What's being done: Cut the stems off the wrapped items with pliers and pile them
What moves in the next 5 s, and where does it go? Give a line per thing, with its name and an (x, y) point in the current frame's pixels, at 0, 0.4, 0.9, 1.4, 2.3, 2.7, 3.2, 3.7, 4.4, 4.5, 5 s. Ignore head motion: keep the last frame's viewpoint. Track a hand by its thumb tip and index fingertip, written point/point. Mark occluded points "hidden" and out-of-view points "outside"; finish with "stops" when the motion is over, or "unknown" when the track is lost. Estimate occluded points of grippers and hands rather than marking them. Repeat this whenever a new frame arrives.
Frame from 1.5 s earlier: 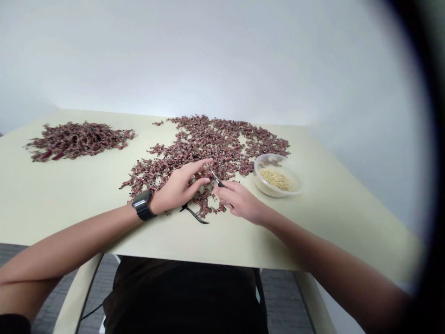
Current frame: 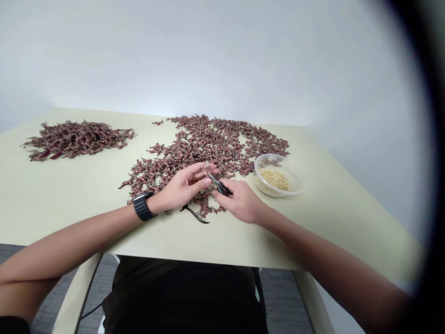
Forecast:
left hand: (213, 181)/(219, 166) (201, 179)/(217, 166) (212, 180)/(221, 171) (213, 181)/(220, 169) (212, 181)/(222, 174) (212, 182)/(219, 167) (200, 180)/(217, 171) (213, 181)/(220, 172) (211, 182)/(217, 168) (210, 183)/(217, 166) (207, 179)/(216, 163)

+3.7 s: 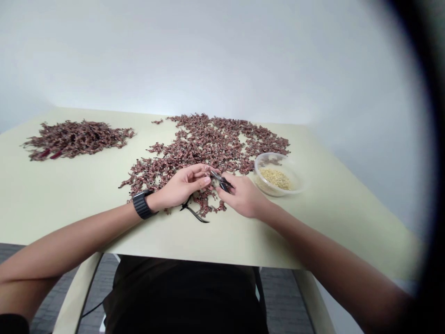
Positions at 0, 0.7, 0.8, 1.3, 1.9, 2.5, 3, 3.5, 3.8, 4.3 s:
left hand: (213, 180)/(220, 171) (211, 181)/(217, 167) (209, 182)/(217, 165) (207, 178)/(216, 163) (212, 180)/(220, 174) (211, 181)/(216, 171) (209, 176)/(214, 168) (129, 137)/(123, 131) (137, 139)/(132, 130) (157, 129)/(152, 122)
right hand: (218, 190)/(224, 192) (218, 193)/(224, 200) (217, 194)/(225, 201) (217, 192)/(227, 197) (218, 192)/(224, 193) (216, 194)/(223, 201) (221, 185)/(228, 191) (220, 184)/(228, 189) (219, 189)/(220, 180) (220, 186)/(215, 174)

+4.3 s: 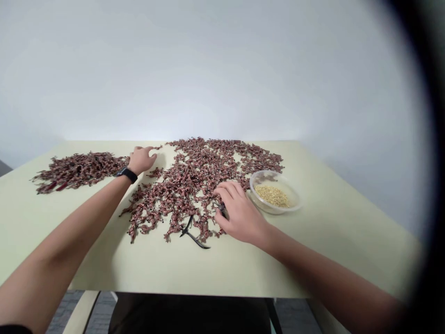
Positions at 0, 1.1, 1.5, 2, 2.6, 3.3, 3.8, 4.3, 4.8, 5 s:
black-handled cutting pliers: (222, 209) (224, 222) stops
small reddish-brown wrapped item: (157, 148) (181, 161) (206, 195) (215, 213) (218, 208) (217, 203) (216, 205) stops
left hand: (158, 154)/(153, 148) (185, 164)/(183, 169) (209, 194)/(206, 194) (211, 215)/(214, 210) (212, 213)/(218, 212) (217, 206)/(211, 206) (220, 208)/(216, 208) (218, 210)/(216, 209) (218, 211)/(216, 210) (217, 207)/(215, 210)
right hand: (220, 208)/(214, 195) (261, 188)/(257, 193) (257, 173)/(254, 176) (220, 208)/(218, 212) (217, 210)/(219, 213) (220, 201)/(223, 203) (222, 203)/(222, 206) (221, 205)/(221, 208) (219, 204)/(221, 208) (218, 205)/(220, 200)

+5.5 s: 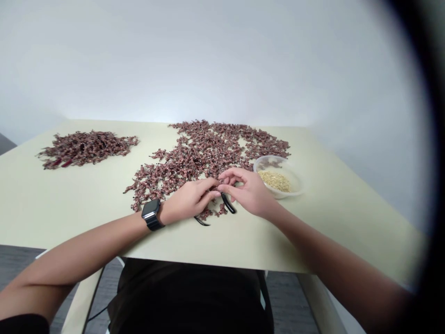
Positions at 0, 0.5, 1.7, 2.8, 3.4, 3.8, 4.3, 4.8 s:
left hand: (221, 193)/(221, 192) (217, 184)/(217, 190) (227, 189)/(225, 194) (221, 186)/(224, 193) (218, 192)/(218, 187) (219, 193)/(219, 186) (217, 194)/(220, 185) (220, 194)/(217, 194)
right hand: (220, 186)/(220, 180) (266, 176)/(268, 179) (226, 182)/(226, 185) (226, 186)/(222, 187) (222, 182)/(224, 187) (223, 185)/(223, 190) (220, 185)/(225, 192) (223, 187)/(223, 194)

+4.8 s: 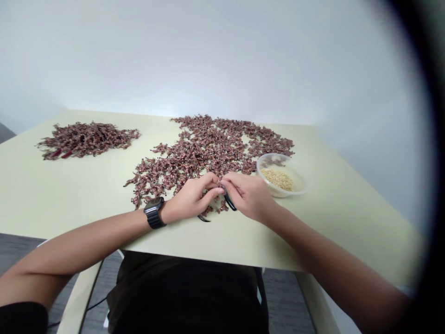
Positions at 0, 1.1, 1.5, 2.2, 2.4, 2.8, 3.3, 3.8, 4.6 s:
left hand: (222, 191)/(218, 191) (222, 193)/(220, 190) (222, 193)/(219, 190) (219, 184)/(218, 181) (220, 186)/(219, 183) (220, 188)/(219, 184) (220, 192)/(219, 187) (223, 192)/(220, 190) (221, 193)/(217, 189)

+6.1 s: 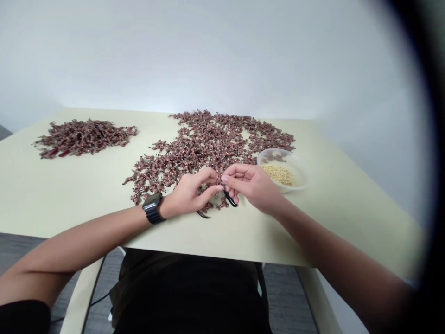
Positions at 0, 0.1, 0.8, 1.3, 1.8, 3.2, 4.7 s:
left hand: (220, 190)/(218, 184) (221, 190)/(218, 184) (222, 193)/(218, 188) (222, 191)/(217, 188) (221, 193)/(218, 189) (224, 181)/(222, 188) (225, 185)/(225, 185)

